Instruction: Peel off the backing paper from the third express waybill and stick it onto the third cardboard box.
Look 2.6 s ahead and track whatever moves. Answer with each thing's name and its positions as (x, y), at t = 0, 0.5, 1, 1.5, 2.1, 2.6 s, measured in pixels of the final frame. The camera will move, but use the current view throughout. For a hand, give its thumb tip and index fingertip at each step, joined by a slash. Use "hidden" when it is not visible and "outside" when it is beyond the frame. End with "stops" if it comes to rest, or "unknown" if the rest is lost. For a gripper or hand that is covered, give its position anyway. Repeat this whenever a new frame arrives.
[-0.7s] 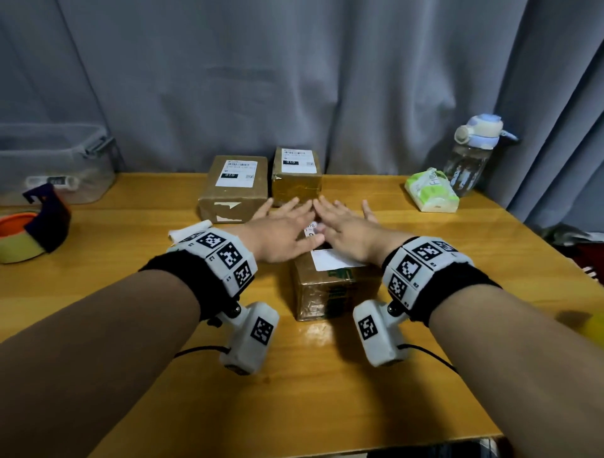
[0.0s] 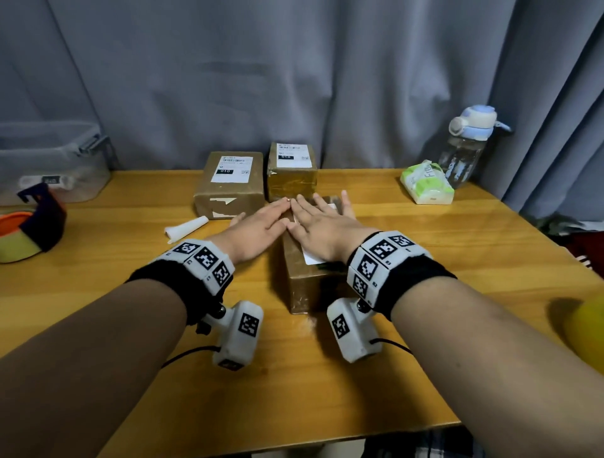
taped cardboard box with white waybill: (320, 257) (320, 257) (320, 257) (320, 257) (334, 245) (358, 202)
left hand: (289, 219)/(293, 200) (302, 217)/(303, 198) (325, 262)/(302, 205) (312, 255)/(290, 206) (276, 212)/(273, 200) (277, 171)/(273, 169)
right hand: (288, 220)/(292, 200) (329, 227)/(327, 211) (355, 251)/(352, 212) (302, 221)/(307, 201) (304, 271)/(313, 207) (327, 209)/(339, 177)

